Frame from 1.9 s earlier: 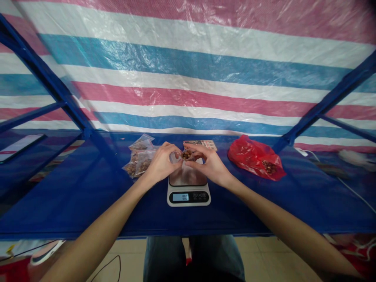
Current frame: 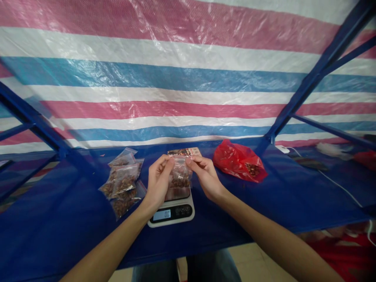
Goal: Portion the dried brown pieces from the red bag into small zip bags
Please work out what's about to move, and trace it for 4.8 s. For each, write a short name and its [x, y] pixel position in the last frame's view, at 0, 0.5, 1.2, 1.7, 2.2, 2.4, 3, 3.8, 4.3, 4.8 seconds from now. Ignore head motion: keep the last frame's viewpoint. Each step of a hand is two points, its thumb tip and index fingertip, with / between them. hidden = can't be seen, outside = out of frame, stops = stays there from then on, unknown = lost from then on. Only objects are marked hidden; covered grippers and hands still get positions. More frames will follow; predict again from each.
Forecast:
small clear zip bag: [179, 174] [182, 178] [120, 150] [124, 173] stops
left hand: [175, 158]/[176, 165] [183, 164]/[185, 167] [117, 144]/[117, 150] [108, 157]/[101, 156] [109, 155]/[102, 162] [115, 159]/[110, 166] [114, 161]/[103, 165] [114, 159]/[118, 161] [119, 157]/[122, 140] [133, 160]/[130, 163]
right hand: [185, 160]/[183, 164] [182, 164]/[178, 170] [209, 145]/[208, 154] [211, 165]/[222, 169] [226, 160]/[234, 162] [222, 161]/[228, 162] [220, 170]/[225, 170] [224, 164]/[231, 166] [229, 159]/[229, 157] [232, 155]/[227, 145]

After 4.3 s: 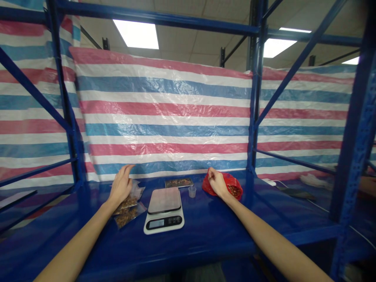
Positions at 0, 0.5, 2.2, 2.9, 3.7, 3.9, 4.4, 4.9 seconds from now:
small clear zip bag: [130, 197] [130, 197] [132, 177] [175, 178] [177, 186] [178, 189] stops
left hand: [130, 178]/[135, 166] [138, 183]/[134, 189] [130, 167]/[130, 171] [178, 174]/[175, 175] [180, 181]/[177, 185] stops
right hand: [212, 180]/[211, 178] [213, 176]/[208, 169] [205, 168]/[204, 174] [178, 177]/[180, 180] [177, 180]/[177, 181] stops

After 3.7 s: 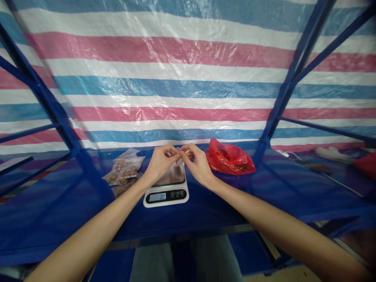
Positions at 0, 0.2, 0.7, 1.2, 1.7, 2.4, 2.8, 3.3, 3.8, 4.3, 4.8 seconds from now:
small clear zip bag: [180, 159] [181, 163] [180, 160] [179, 162] [180, 162] [179, 162] [179, 162] [181, 157] [183, 152] [182, 151] [225, 131]
left hand: [184, 153]/[180, 157] [184, 155]/[180, 159] [184, 155]/[182, 159] [183, 156]/[182, 159] [181, 154]/[180, 157] [181, 156]/[180, 158] [180, 154]/[183, 159] [177, 157]/[174, 162] [175, 157]/[174, 161] [171, 145]/[172, 152] [167, 144]/[172, 153]
right hand: [180, 152]/[180, 153] [181, 152]/[178, 153] [182, 152]/[177, 153] [181, 153]/[179, 154] [184, 154]/[180, 153] [179, 156]/[181, 155] [178, 156]/[181, 157] [186, 155]/[190, 156] [190, 156]/[188, 148] [191, 139]/[184, 145] [226, 120]/[229, 132]

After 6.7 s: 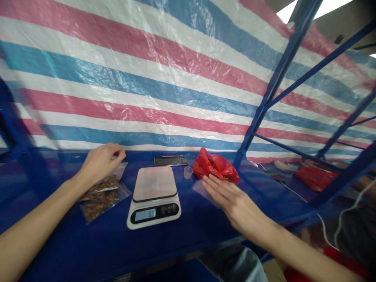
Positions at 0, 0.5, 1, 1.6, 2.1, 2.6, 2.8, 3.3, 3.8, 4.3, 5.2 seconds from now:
small clear zip bag: [203, 189] [202, 196] [206, 199] stops
small clear zip bag: [106, 185] [106, 185] [108, 167] [173, 124] [170, 134] [169, 139] [171, 139] [171, 144] [174, 143] [173, 139] [169, 133]
left hand: [126, 153]/[123, 157] [114, 158]/[113, 158] [120, 158]/[112, 163] [180, 124]/[170, 130] [173, 133]/[171, 138] [175, 136]/[169, 139] [173, 136]/[170, 139] [174, 136]/[170, 138] [180, 136]/[179, 129] [177, 136]/[175, 120] [172, 127]/[168, 111]
right hand: [220, 198]/[202, 183] [205, 212]/[203, 187] [206, 154]/[199, 145] [174, 114]/[175, 125] [169, 128]/[171, 133] [170, 132]/[171, 136] [174, 136]/[176, 136] [171, 132]/[172, 131] [173, 133]/[172, 129] [173, 134]/[172, 128] [180, 129]/[173, 136]

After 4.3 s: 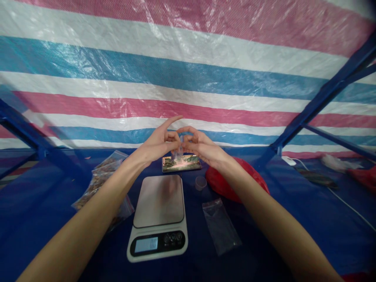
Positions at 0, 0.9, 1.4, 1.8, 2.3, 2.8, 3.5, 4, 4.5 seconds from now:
small clear zip bag: [179, 150] [175, 137] [249, 140] [251, 165] [235, 164] [238, 164] [220, 211] [226, 224] [226, 224]
small clear zip bag: hidden hidden hidden hidden hidden hidden [114, 184] [108, 184] [161, 157]
left hand: [185, 146]/[184, 119] [177, 135]/[172, 107] [152, 136]/[153, 121] [121, 160]/[125, 150] [117, 160]/[121, 150] [116, 160]/[119, 150] [121, 163]/[126, 160] [111, 183]/[118, 176] [173, 147]/[165, 158]
right hand: [179, 145]/[179, 133] [191, 129]/[182, 137] [242, 136]/[248, 144] [257, 150]/[261, 156] [228, 160]/[230, 158] [234, 156]/[235, 162] [225, 243]/[210, 214] [251, 256]/[236, 231] [171, 151]/[174, 160]

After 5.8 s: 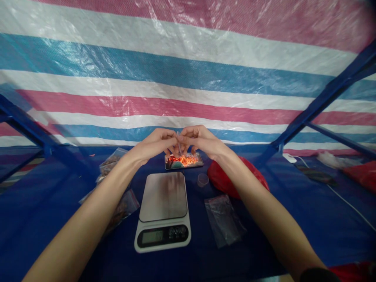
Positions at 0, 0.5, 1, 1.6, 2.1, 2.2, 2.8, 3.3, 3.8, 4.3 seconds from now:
small clear zip bag: [179, 146] [180, 146] [181, 138] [235, 142] [238, 165] [240, 163] [249, 157] [221, 217] [236, 241] [236, 241]
small clear zip bag: hidden hidden hidden hidden [117, 186] [117, 186] [117, 186] [117, 186] [152, 175] [169, 127]
left hand: [183, 142]/[183, 148] [175, 143]/[169, 151] [173, 132]/[173, 141] [149, 136]/[137, 161] [122, 159]/[115, 170] [121, 160]/[116, 168] [120, 158]/[119, 163] [117, 196]/[122, 183] [159, 159]/[164, 159] [173, 119]/[168, 113]
right hand: [174, 141]/[179, 144] [185, 141]/[192, 143] [184, 121]/[179, 132] [235, 127]/[241, 142] [233, 151]/[238, 159] [231, 155]/[235, 159] [253, 147]/[255, 153] [235, 245]/[222, 225] [203, 178]/[195, 161] [182, 122]/[183, 126]

